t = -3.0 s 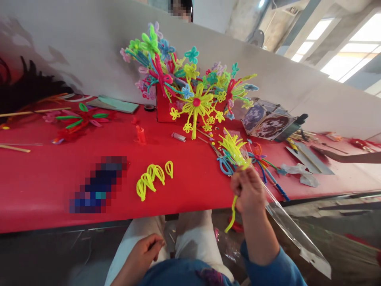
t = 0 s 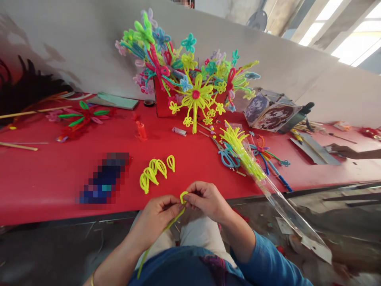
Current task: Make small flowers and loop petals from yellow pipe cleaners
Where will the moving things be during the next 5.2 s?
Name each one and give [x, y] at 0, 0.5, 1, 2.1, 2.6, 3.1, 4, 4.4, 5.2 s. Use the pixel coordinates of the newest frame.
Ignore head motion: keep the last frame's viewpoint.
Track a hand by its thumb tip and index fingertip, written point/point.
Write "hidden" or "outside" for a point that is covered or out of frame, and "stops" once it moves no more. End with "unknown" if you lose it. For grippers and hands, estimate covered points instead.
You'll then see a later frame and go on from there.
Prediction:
yellow pipe cleaner: [177, 213] [177, 201] [177, 197] [176, 196] [177, 196] [178, 197] [174, 189] [178, 194] [177, 201]
left hand: [183, 207]/[186, 209] [178, 194]/[175, 197] [173, 189]/[170, 189] [177, 194]/[177, 193] [176, 195]/[177, 198] [176, 195]/[177, 196] [167, 190]/[165, 189] [172, 190]/[171, 190] [177, 198]/[177, 200]
right hand: [182, 196]/[186, 199] [179, 198]/[178, 192] [183, 195]/[175, 195] [182, 197]/[179, 201] [180, 197]/[179, 202] [181, 196]/[180, 203] [185, 195]/[178, 195] [181, 198]/[177, 196] [179, 198]/[179, 206]

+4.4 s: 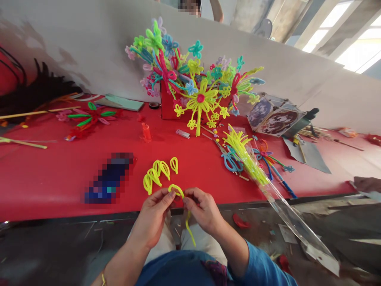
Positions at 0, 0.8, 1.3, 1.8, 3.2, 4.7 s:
yellow pipe cleaner: [182, 195] [181, 203] [178, 201] [177, 201] [180, 205] [174, 213]
left hand: [177, 192]/[175, 192] [181, 200]/[181, 202] [177, 197]/[175, 202] [180, 203]/[179, 209] [179, 201]/[176, 208] [182, 208]/[180, 214]
right hand: [185, 200]/[180, 198] [183, 200]/[183, 208] [180, 206]/[178, 210] [185, 200]/[180, 202] [184, 200]/[178, 203] [186, 209]/[178, 208]

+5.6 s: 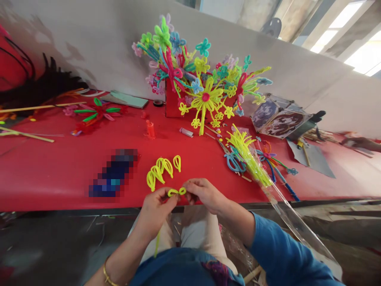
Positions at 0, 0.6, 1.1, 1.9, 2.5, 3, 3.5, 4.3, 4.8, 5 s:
left hand: [180, 196]/[181, 196] [183, 194]/[182, 197] [182, 192]/[181, 193] [179, 192]/[179, 193] [182, 198]/[180, 200] [177, 188]/[176, 186] [175, 191]/[174, 194] [174, 195]/[171, 197] [177, 195]/[175, 200] [178, 196]/[176, 201]
right hand: [184, 186]/[185, 193] [185, 191]/[185, 195] [182, 188]/[182, 192] [182, 189]/[178, 193] [186, 195]/[181, 196] [174, 195]/[176, 197] [180, 200]/[180, 202] [185, 197]/[181, 199] [185, 195]/[180, 190] [185, 197]/[180, 192]

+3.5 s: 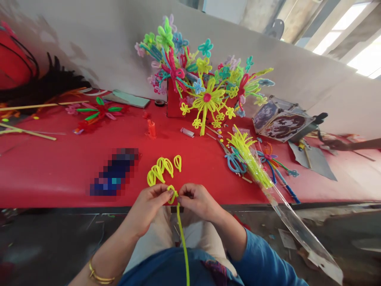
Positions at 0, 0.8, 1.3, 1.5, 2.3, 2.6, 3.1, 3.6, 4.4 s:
left hand: [176, 191]/[174, 193] [174, 195]/[172, 196] [177, 195]/[175, 199] [178, 196]/[176, 200] [177, 194]/[176, 198] [179, 194]/[177, 198] [180, 200]/[178, 202] [179, 197]/[176, 198] [179, 199]/[178, 198]
right hand: [180, 200]/[180, 202] [185, 196]/[182, 199] [185, 195]/[180, 190] [185, 197]/[180, 191] [184, 195]/[180, 191] [185, 195]/[178, 198] [185, 194]/[181, 198] [180, 195]/[179, 196] [181, 192]/[182, 197]

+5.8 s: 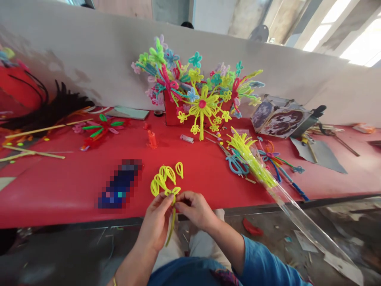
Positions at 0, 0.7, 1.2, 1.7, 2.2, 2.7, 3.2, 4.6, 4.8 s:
yellow pipe cleaner: [173, 195] [179, 204] [179, 203] [180, 203] [182, 202] [180, 203] [181, 201] [184, 206] [185, 206]
left hand: [175, 194]/[172, 194] [180, 203]/[179, 202] [180, 202]/[179, 203] [181, 200]/[179, 202] [182, 202]/[179, 203] [183, 204]/[181, 204] [183, 201]/[181, 201] [184, 207]/[183, 206] [185, 206]/[185, 205]
right hand: [176, 204]/[176, 205] [185, 210]/[183, 213] [186, 200]/[185, 202] [191, 201]/[180, 200] [189, 199]/[186, 201] [185, 202]/[185, 204] [186, 203]/[185, 206] [196, 204]/[191, 206] [194, 203]/[191, 202]

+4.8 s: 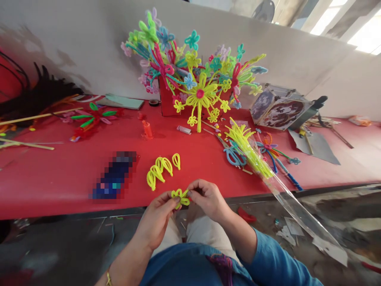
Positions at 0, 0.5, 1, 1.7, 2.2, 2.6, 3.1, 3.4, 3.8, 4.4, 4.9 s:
yellow pipe cleaner: [180, 197] [180, 196] [178, 195] [183, 197] [182, 195] [179, 192] [178, 193] [178, 194] [181, 189] [183, 191] [176, 193]
left hand: [181, 196]/[181, 196] [180, 194]/[180, 195] [180, 194]/[179, 195] [184, 197]/[183, 199] [184, 199]/[184, 199] [180, 193]/[181, 191] [181, 193]/[181, 190] [182, 193]/[182, 188] [174, 189]/[179, 187] [183, 195]/[183, 193] [179, 192]/[180, 191]

